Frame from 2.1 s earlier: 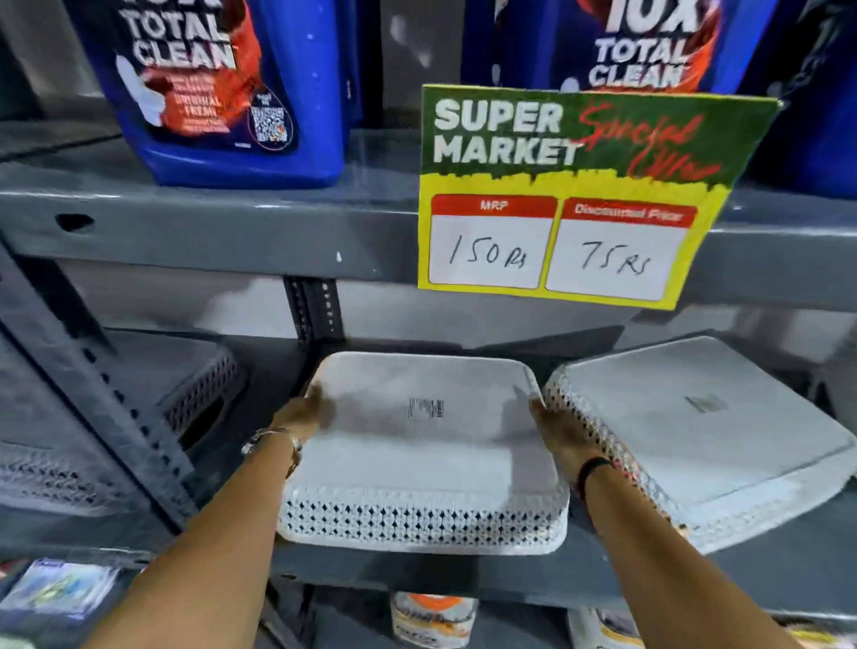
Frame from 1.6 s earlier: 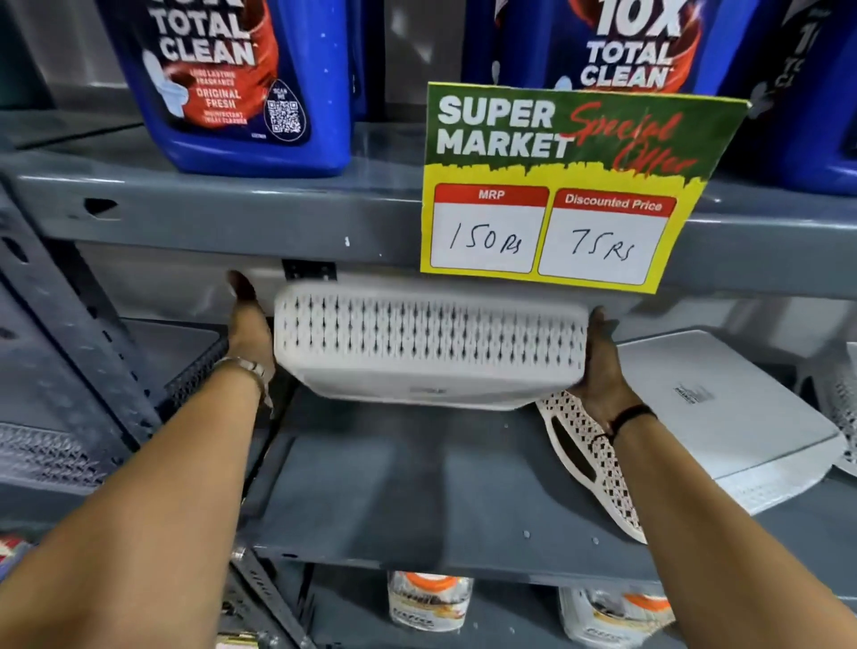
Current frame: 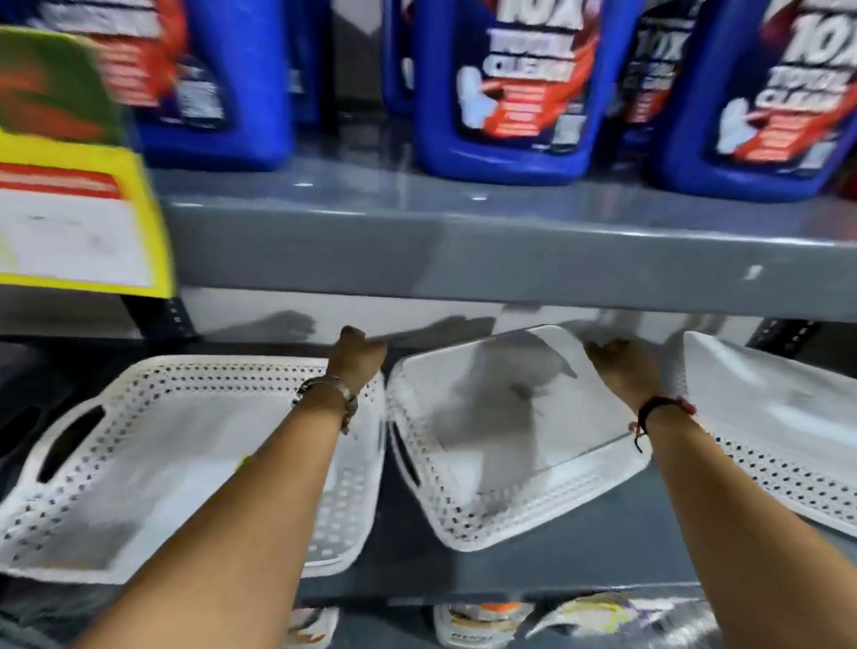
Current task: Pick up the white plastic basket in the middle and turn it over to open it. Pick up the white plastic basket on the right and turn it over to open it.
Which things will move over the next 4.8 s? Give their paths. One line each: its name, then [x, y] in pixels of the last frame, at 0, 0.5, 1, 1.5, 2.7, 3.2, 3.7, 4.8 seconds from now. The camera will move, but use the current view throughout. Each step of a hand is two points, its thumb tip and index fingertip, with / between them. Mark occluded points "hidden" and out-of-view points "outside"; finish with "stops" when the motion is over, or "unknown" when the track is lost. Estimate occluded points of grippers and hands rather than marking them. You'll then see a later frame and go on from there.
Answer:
white plastic basket: [516, 431] [542, 394] [567, 358] [549, 452] [543, 458] stops
white plastic basket: [783, 428] [783, 428] [783, 428] [783, 428] [783, 428] [803, 440] outside [832, 465]

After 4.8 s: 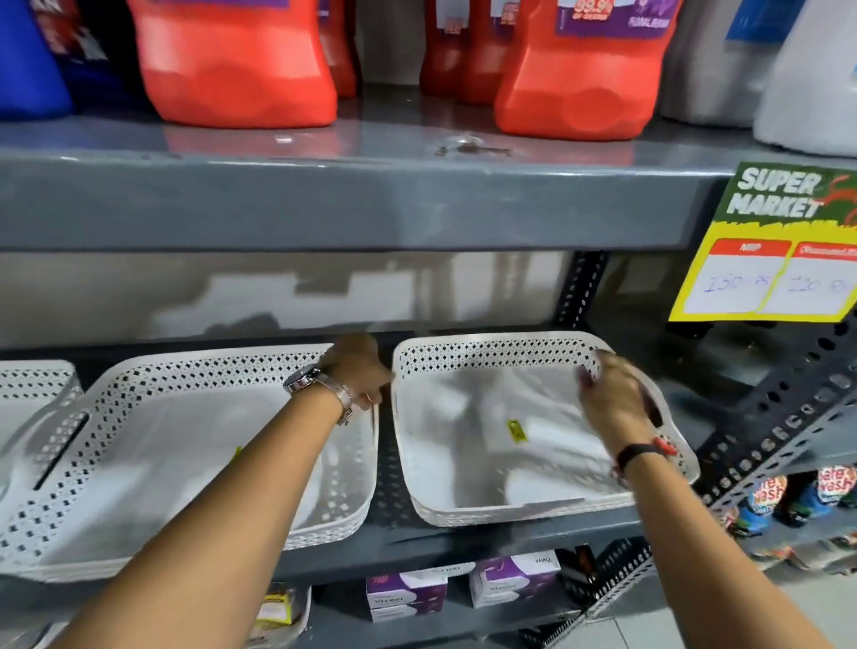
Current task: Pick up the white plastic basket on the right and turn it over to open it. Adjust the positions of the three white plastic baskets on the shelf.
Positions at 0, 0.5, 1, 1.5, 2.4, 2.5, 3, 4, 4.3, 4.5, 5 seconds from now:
white plastic basket: [27, 408] [27, 408] outside outside outside outside outside outside stops
white plastic basket: [194, 458] [194, 458] [226, 452] [231, 437] [235, 424] [232, 431] [227, 450] [225, 460] stops
white plastic basket: [529, 426] [519, 422] [497, 420] [485, 415] [479, 398] [482, 405] [489, 419] [495, 432] stops
left hand: [380, 369]/[368, 388] [62, 432]/outside [57, 424]/[53, 427] [62, 411]/[78, 376] [72, 404]/[88, 371] [67, 411]/[82, 376] [49, 431]/[69, 390] [43, 439]/[63, 396] [39, 442]/[64, 397] [39, 442]/[67, 397] [55, 434]/[69, 393]
right hand: [564, 366]/[578, 359] [364, 403]/[399, 375] [379, 416]/[387, 365] [383, 409]/[380, 360] [380, 393]/[379, 352] [381, 399]/[380, 356] [378, 414]/[378, 365] [383, 423]/[384, 373] stops

